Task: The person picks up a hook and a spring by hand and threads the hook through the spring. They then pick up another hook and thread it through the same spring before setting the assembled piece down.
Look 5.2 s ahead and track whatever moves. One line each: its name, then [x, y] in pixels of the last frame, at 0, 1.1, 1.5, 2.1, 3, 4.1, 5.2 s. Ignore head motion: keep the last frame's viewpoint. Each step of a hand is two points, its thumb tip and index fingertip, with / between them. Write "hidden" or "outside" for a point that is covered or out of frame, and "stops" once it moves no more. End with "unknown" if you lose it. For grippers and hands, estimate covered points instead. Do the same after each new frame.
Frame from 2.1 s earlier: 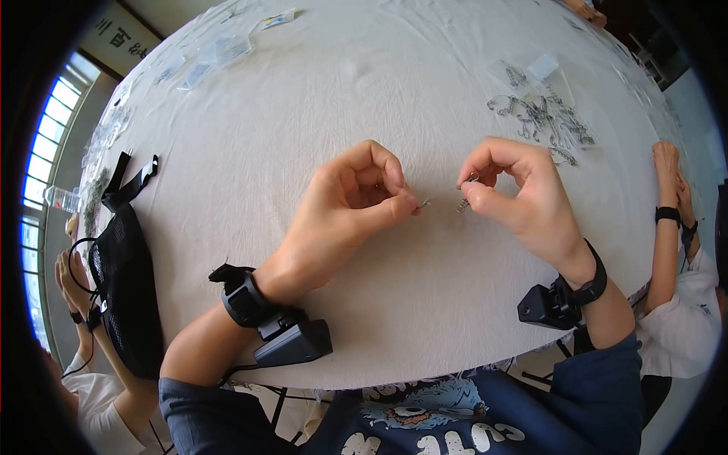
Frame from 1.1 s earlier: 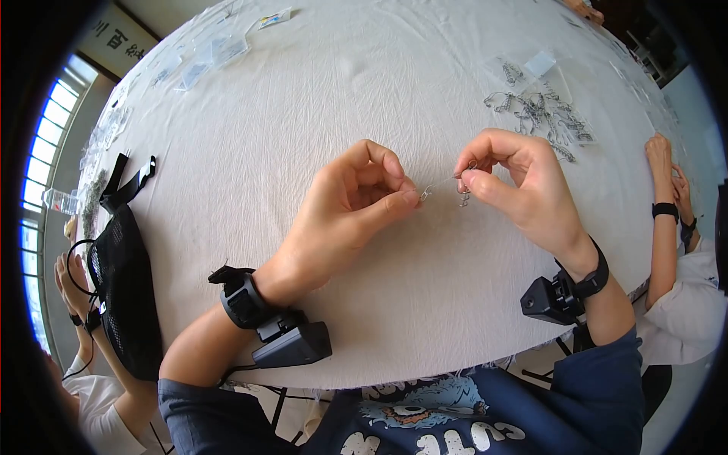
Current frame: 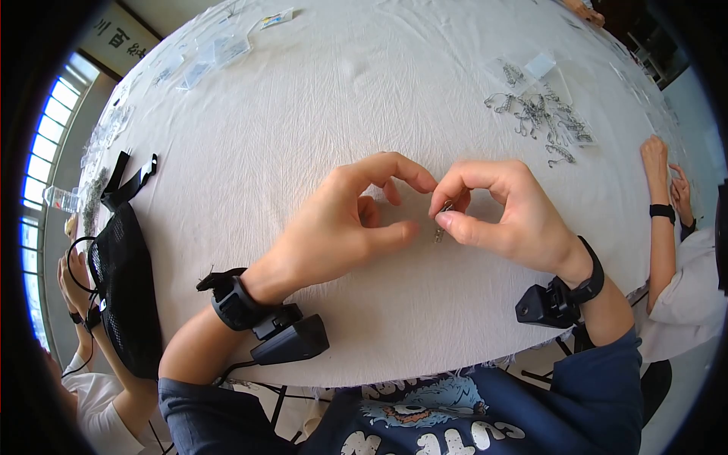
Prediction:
small metal coil spring: [440, 229] [455, 227] [456, 230] [454, 231] [461, 242] [462, 233] [460, 233]
small dark fishing hook: [447, 206] [460, 237] [460, 239] [459, 241] hidden [466, 244] [467, 244]
left hand: [406, 226]/[420, 198] [410, 248]/[422, 237] [414, 252]/[426, 241] [419, 253]/[418, 243] [413, 256]/[416, 248] [73, 353]/[106, 389] unknown
right hand: [444, 223]/[442, 216] [457, 211]/[454, 203] [460, 213]/[460, 205] [454, 209]/[449, 200] [448, 214]/[453, 201] [445, 214]/[452, 209] [444, 213]/[451, 210]

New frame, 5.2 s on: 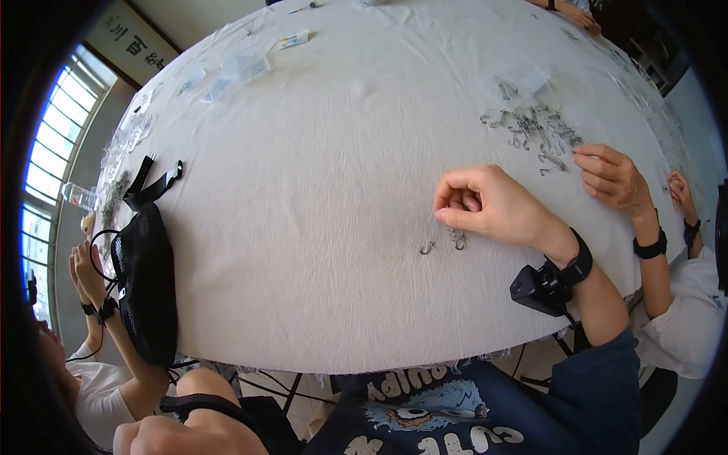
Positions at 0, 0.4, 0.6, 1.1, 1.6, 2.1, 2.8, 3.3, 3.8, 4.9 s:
small metal coil spring: [454, 235] [454, 237] [453, 235] [452, 234] [451, 234] [437, 217] [420, 208] [403, 223] [395, 225] [405, 230]
small dark fishing hook: [427, 248] [427, 248] [427, 248] [427, 248] [427, 248] [423, 241] [411, 224] hidden hidden hidden
small dark fishing hook: [460, 245] [459, 245] [460, 245] [459, 245] [458, 244] [449, 226] hidden hidden [428, 218] [434, 209]
left hand: outside [90, 260]/[93, 271] [95, 245]/[95, 254] [120, 334]/[120, 339] [423, 219]/[433, 207] [404, 202]/[418, 177] [418, 200]/[420, 202] [396, 196]/[403, 202] [390, 203]/[398, 204] [423, 204]/[423, 212]
right hand: [439, 217]/[445, 215] [439, 218]/[445, 216] [438, 217]/[444, 215] [441, 215]/[445, 211] [451, 221]/[457, 214] [441, 211]/[444, 211] [445, 189]/[434, 183] [435, 217]/[421, 214] [433, 219]/[428, 220] [439, 211]/[437, 214]

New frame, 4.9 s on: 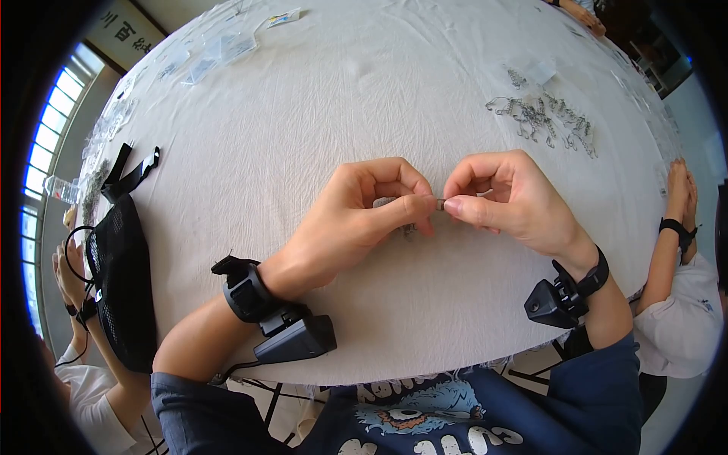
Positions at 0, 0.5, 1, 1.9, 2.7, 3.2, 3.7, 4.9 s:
small metal coil spring: [407, 229] [402, 226] [399, 226] [402, 228] [403, 228] [404, 227] [404, 227] [415, 198]
small dark fishing hook: [441, 205] [443, 193] [440, 190] [442, 197] [442, 197] [442, 198] [443, 202] [456, 176]
left hand: [430, 198]/[429, 208] [432, 193]/[432, 203] [430, 185]/[430, 203] [435, 197]/[431, 204] [433, 196]/[434, 207] [431, 194]/[432, 209] [429, 197]/[433, 207] [412, 205]/[423, 184]
right hand: [449, 208]/[444, 210] [453, 195]/[449, 197] [454, 191]/[450, 190] [449, 203]/[447, 199] [454, 195]/[448, 197] [455, 197]/[447, 199] [453, 206]/[452, 203] [467, 179]/[468, 181]

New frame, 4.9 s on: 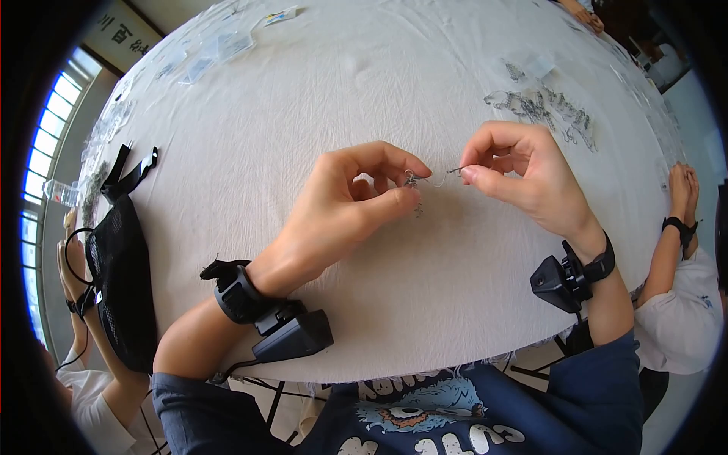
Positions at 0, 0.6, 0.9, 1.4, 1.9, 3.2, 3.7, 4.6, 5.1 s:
small metal coil spring: [414, 193] [414, 215] [416, 235] [409, 244] [410, 243] [440, 232] [439, 207] [449, 197] [455, 189]
small dark fishing hook: hidden hidden hidden [391, 238] [386, 241] [412, 234] [419, 226] [430, 214] [427, 205]
small dark fishing hook: [455, 171] [456, 184] [456, 190] [457, 197] [459, 194] hidden hidden hidden hidden
left hand: [411, 200]/[421, 179] [405, 200]/[403, 196] [408, 218]/[401, 212] [407, 223]/[400, 217] [406, 223]/[402, 217] [432, 219]/[419, 215] [425, 204]/[427, 188] [418, 225]/[433, 191] [417, 218]/[428, 183]
right hand: [466, 173]/[468, 175] [463, 189]/[471, 188] [462, 195]/[468, 192] [464, 197]/[463, 202] [468, 195]/[463, 200] [444, 220]/[440, 197] [446, 208]/[433, 190] [461, 194]/[446, 181] [469, 184]/[455, 168]

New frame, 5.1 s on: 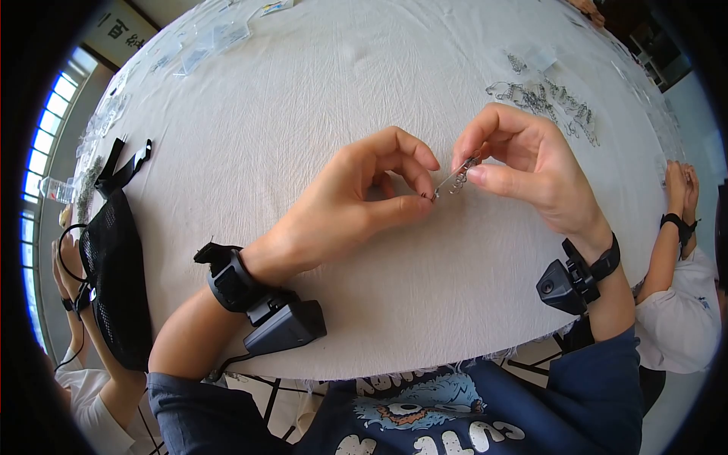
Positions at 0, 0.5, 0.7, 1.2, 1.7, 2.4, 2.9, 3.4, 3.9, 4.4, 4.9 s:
small metal coil spring: [461, 179] [466, 174] [464, 172] [472, 161] [475, 163] [476, 164] [443, 208] [415, 222] [405, 217] stops
small dark fishing hook: [431, 196] [429, 190] [427, 187] [431, 197] [433, 200] [433, 198] [393, 216] [367, 227] [346, 212] [350, 223] hidden
left hand: [420, 209]/[432, 173] [422, 203]/[430, 165] [421, 203]/[425, 164] [417, 209]/[426, 171] [420, 208]/[427, 175] [419, 209]/[429, 177] [376, 218]/[405, 191] [354, 226]/[384, 203] [338, 211]/[359, 191] [347, 214]/[361, 189] [398, 218]/[411, 190]
right hand: [475, 174]/[461, 157] [471, 167]/[466, 153] [469, 167]/[471, 153] [469, 174]/[473, 158] [473, 174]/[474, 161] [472, 173]/[475, 164] [444, 202]/[438, 188] [429, 210]/[414, 195] [463, 178]/[460, 177] [458, 191]/[455, 188] [457, 192]/[458, 184]

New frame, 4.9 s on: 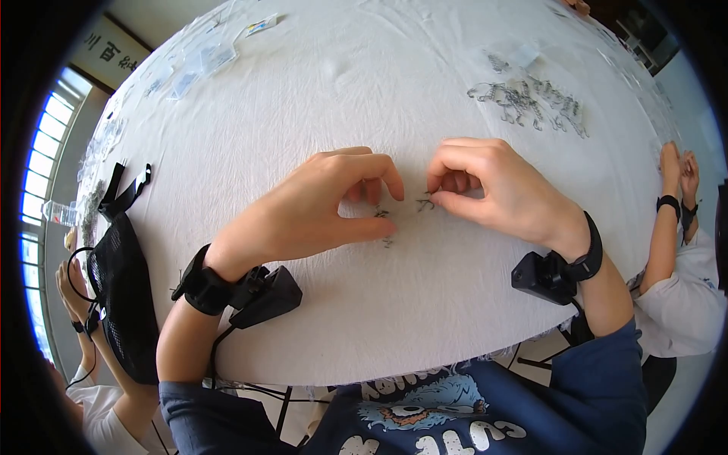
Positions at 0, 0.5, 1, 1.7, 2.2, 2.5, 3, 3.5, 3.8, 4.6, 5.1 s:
small dark fishing hook: [425, 202] [427, 197] [431, 195] [435, 194] [433, 196] [434, 197] [438, 205] [440, 213] stops
left hand: [382, 228]/[394, 201] [381, 234]/[388, 201] [382, 233]/[383, 205] [384, 232]/[383, 205] [383, 233]/[384, 205] [385, 234]/[385, 203] [386, 234]/[384, 205] [390, 236]/[386, 202] [393, 226]/[393, 212] [388, 221]/[392, 213] [383, 209]/[392, 200]
right hand: [440, 198]/[440, 191] [445, 205]/[448, 198] [446, 192]/[447, 184] [453, 197]/[460, 193] [447, 196]/[446, 190] [447, 197]/[445, 190] [451, 205]/[454, 196] [453, 214]/[457, 204] [452, 213]/[452, 202] [454, 216]/[457, 207] [454, 217]/[457, 207]

